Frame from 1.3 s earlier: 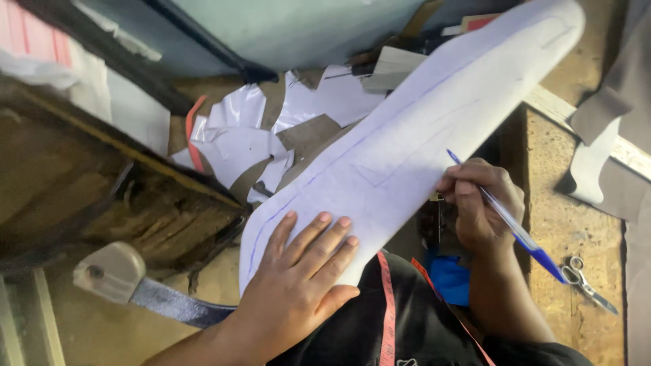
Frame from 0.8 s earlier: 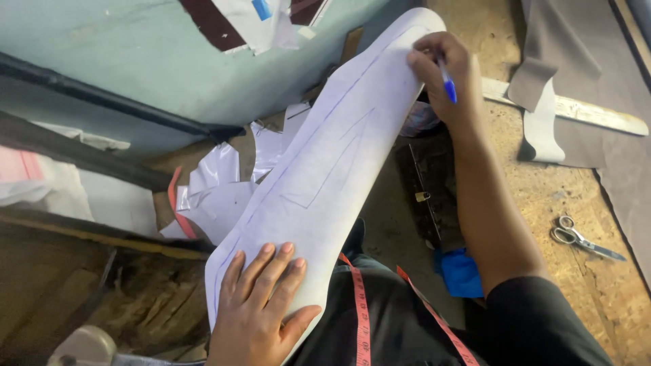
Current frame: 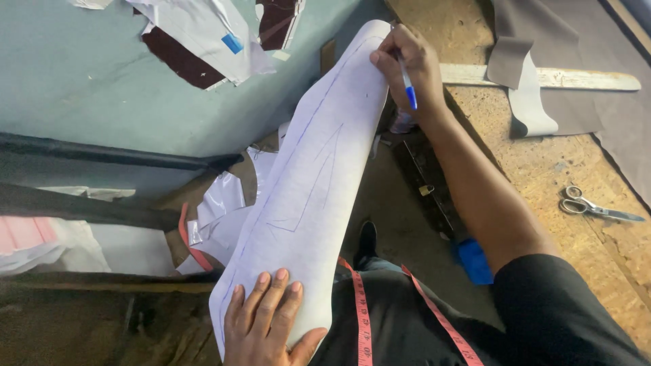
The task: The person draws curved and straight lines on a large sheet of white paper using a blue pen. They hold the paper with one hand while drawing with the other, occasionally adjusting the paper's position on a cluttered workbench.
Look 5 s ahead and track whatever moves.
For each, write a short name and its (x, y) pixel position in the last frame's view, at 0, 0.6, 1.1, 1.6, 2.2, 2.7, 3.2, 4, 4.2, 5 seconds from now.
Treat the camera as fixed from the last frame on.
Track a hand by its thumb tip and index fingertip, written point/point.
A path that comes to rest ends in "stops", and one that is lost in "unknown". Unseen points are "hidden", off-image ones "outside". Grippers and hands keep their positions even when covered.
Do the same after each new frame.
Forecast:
blue ballpoint pen: (407, 81) (401, 73) (398, 74) (470, 62) (298, 207) (298, 209) (289, 216) (278, 203) stops
thin metal pins: hidden hidden hidden (426, 20) (264, 219) (274, 219) (270, 221) (258, 212) (258, 212) hidden
bent metal pins: hidden hidden hidden hidden (247, 328) (247, 328) hidden hidden hidden outside
left hand: (324, 326)/(299, 286) (325, 324)/(301, 283) (326, 324)/(302, 281) (330, 321)/(307, 282) (238, 351)/(209, 331) (265, 303)/(254, 320) (245, 313)/(247, 326) (242, 302)/(222, 310) (244, 292)/(235, 306) outside
right hand: (373, 53)/(386, 59) (384, 25)/(396, 37) (378, 43)/(386, 49) outside (247, 209)/(265, 193) (256, 204)/(265, 199) (247, 209)/(264, 203) (236, 198)/(251, 191) stops

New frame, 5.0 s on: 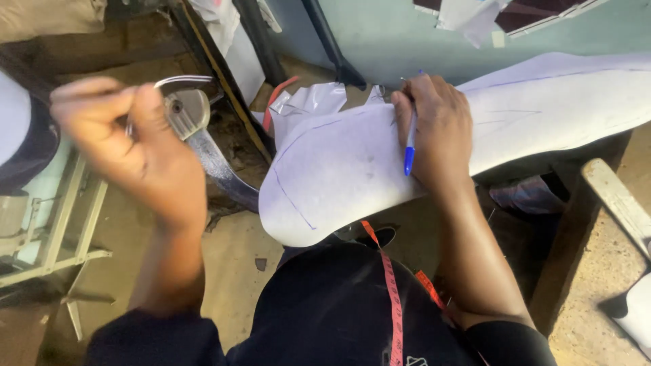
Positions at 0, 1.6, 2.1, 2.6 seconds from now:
blue ballpoint pen: (412, 130) outside outside outside
long white pattern paper with blue lines: (480, 122) (614, 285) outside outside
right hand: (397, 94)/(406, 99) outside outside outside

